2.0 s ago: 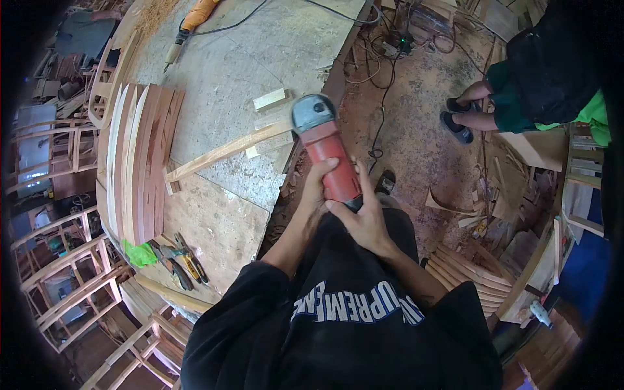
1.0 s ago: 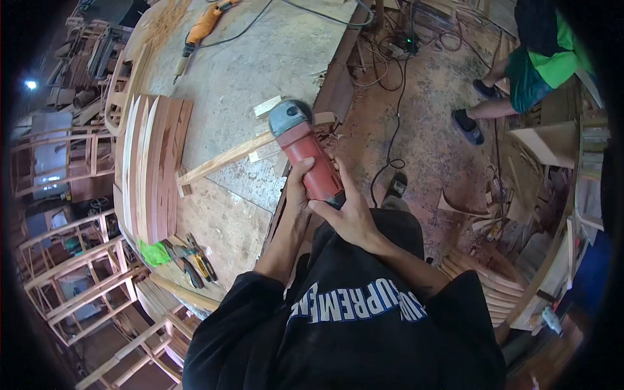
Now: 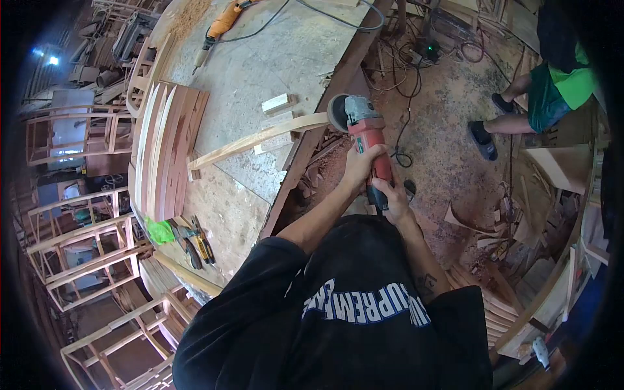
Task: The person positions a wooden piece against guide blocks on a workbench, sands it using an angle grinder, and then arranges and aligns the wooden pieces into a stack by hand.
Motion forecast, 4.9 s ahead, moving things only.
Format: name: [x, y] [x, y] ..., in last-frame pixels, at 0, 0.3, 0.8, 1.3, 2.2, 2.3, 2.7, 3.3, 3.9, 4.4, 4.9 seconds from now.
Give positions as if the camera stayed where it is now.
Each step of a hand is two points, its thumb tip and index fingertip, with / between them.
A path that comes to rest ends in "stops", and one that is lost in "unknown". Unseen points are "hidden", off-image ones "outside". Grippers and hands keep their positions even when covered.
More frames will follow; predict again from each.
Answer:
red angle grinder: [369, 145] [340, 147] [346, 144] [348, 147] [375, 145] [362, 145] [328, 148] [390, 146] [371, 98] [315, 26] [306, 24]
left hand: [383, 146]/[376, 142] [347, 150]/[351, 148] [353, 148]/[358, 146] [354, 151]/[361, 150] [385, 149]/[382, 147] [372, 150]/[372, 147] [335, 148]/[344, 146] [405, 142]/[398, 144] [377, 83]/[386, 89] [318, 16]/[318, 21] [318, 15]/[312, 27]
right hand: [375, 180]/[380, 157] [340, 188]/[357, 158] [344, 187]/[363, 156] [343, 193]/[364, 161] [375, 182]/[383, 160] [363, 188]/[377, 160] [331, 190]/[357, 152] [402, 182]/[402, 159] [394, 186]/[394, 115] [321, 47]/[325, 35] [320, 36]/[314, 12]

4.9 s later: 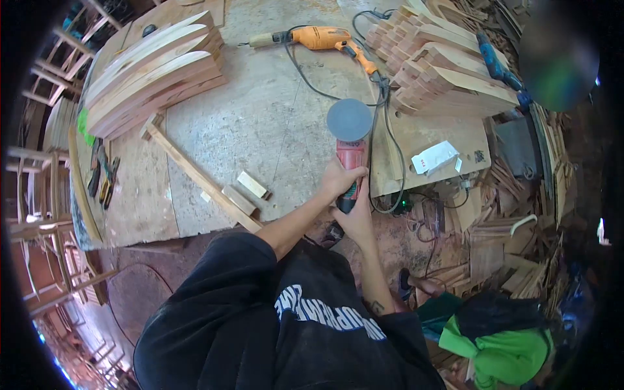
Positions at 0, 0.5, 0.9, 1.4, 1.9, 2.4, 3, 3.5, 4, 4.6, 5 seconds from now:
red angle grinder: [350, 156] [351, 144] [349, 154] [349, 153] [346, 150] [345, 144] stops
curved pale wooden piece: [200, 178] [200, 178] [200, 178] [200, 178] [206, 183] [208, 172] [199, 173] [187, 166] [111, 128] [132, 77] [138, 78]
left hand: [364, 170]/[349, 160] [359, 161]/[337, 150] [272, 238]/[251, 219] [280, 259]/[273, 235] [193, 191]/[192, 168] [163, 144]/[166, 140] [157, 139]/[158, 138] [129, 132]/[134, 127] [55, 134]/[52, 122] [90, 121]/[81, 110] [90, 117]/[88, 114]
right hand: [338, 201]/[365, 172] [346, 188]/[365, 163] [345, 189]/[365, 164] [346, 190]/[366, 162] [343, 187]/[368, 162] [265, 236]/[281, 215] [253, 237]/[260, 226] [257, 238]/[263, 227] [214, 175]/[232, 139] [180, 50]/[187, 28] [194, 46]/[213, 26]

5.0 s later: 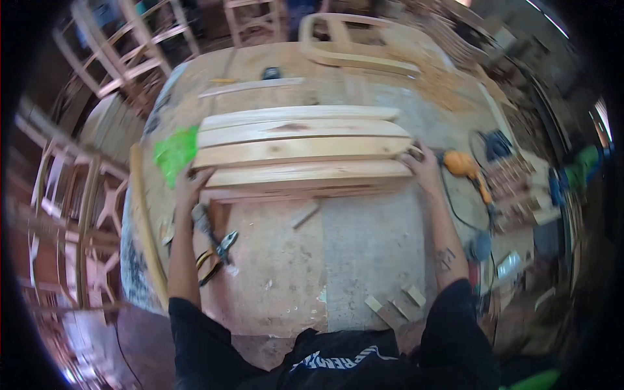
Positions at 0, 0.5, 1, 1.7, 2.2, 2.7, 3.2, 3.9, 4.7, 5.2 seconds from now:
curved wooden piece with dark grain: hidden hidden hidden [533, 220] [533, 220] [533, 220] [550, 220] [554, 255] [397, 315] [379, 295]
left hand: [211, 169]/[200, 159] [207, 167]/[199, 156] [198, 168]/[199, 160] [195, 167]/[197, 162] [196, 167]/[198, 164] [192, 178]/[187, 165] [183, 260]/[178, 246] [279, 326]/[265, 304] [395, 305]/[397, 286] [372, 275]/[368, 262]
right hand: [402, 157]/[414, 138] [402, 153]/[408, 135] [403, 152]/[406, 137] [406, 152]/[409, 138] [405, 151]/[408, 138] [410, 158]/[416, 143] [534, 206]/[541, 214] [535, 269]/[536, 266] [436, 349]/[438, 336] [418, 338]/[422, 324]

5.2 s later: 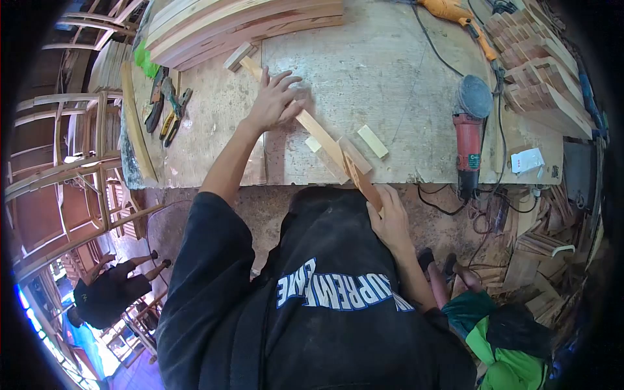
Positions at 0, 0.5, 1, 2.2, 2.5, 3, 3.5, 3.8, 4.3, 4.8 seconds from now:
curved wooden piece with dark grain: [317, 132] [309, 122] [302, 117] [326, 99] [320, 99] [316, 95] [328, 111] [325, 107] [335, 116] [338, 125]
left hand: [302, 104]/[301, 91] [291, 90]/[291, 77] [281, 112]/[280, 88] [293, 84]/[305, 73] [293, 84]/[299, 74] [294, 82]/[297, 73] [296, 87]/[302, 74] [297, 89]/[304, 71] [348, 103]/[356, 84] [377, 121]/[381, 98]
right hand: [371, 206]/[377, 184] [360, 191]/[366, 168] [359, 195]/[360, 172] [380, 184]/[385, 162] [374, 178]/[380, 154] [372, 174]/[382, 150] [389, 161]/[412, 128] [371, 138]/[394, 117] [397, 195]/[407, 184] [460, 169]/[488, 150]

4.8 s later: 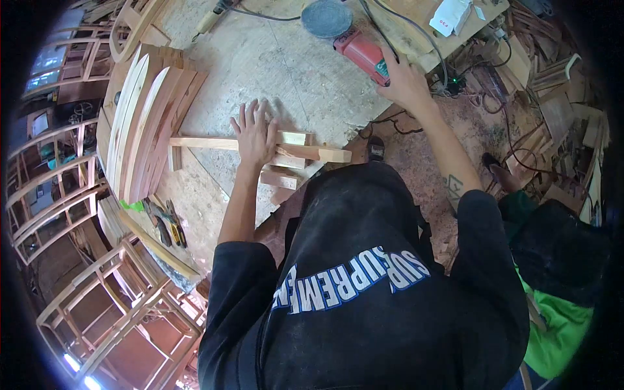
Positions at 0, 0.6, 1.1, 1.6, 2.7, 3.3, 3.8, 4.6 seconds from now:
red angle grinder: [359, 51] [369, 122] [367, 234] [367, 255] [343, 209] [339, 214] [334, 212] [319, 208]
curved wooden piece with dark grain: [261, 147] [249, 137] stops
left hand: [276, 121]/[265, 102] [322, 155]/[317, 128] [368, 257]/[381, 238] [377, 262]/[384, 248] [350, 210]/[360, 205] [345, 208]/[359, 204] [335, 209]/[355, 206] [321, 209]/[342, 201]
right hand: [381, 87]/[388, 45] [360, 169]/[376, 138] [333, 280]/[350, 250] [346, 295]/[379, 279] [331, 246]/[355, 217] [321, 245]/[348, 218] [317, 247]/[344, 219] [306, 244]/[337, 217]

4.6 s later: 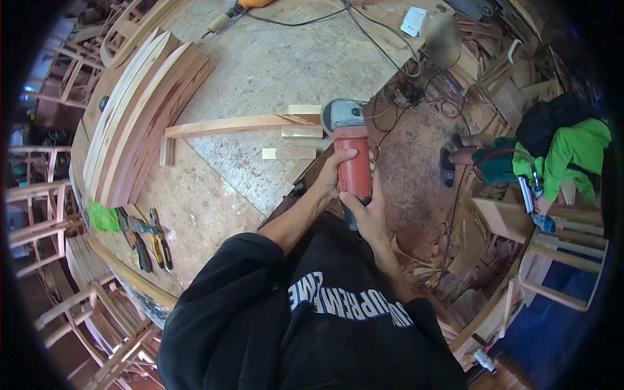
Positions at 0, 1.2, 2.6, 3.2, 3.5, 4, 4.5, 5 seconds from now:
red angle grinder: [351, 156] [353, 156] [381, 165] [384, 162] [360, 156] [383, 166] [381, 164] [380, 161]
left hand: [356, 152]/[369, 150] [356, 150]/[371, 148] [390, 162]/[388, 164] [392, 157]/[391, 161] [367, 151]/[374, 151] [392, 163]/[388, 163] [388, 159]/[383, 159] [384, 155]/[391, 159]
right hand: [346, 192]/[372, 160] [345, 192]/[373, 161] [377, 196]/[385, 175] [381, 190]/[388, 169] [355, 194]/[377, 162] [384, 197]/[387, 174] [379, 195]/[387, 170] [370, 193]/[390, 167]

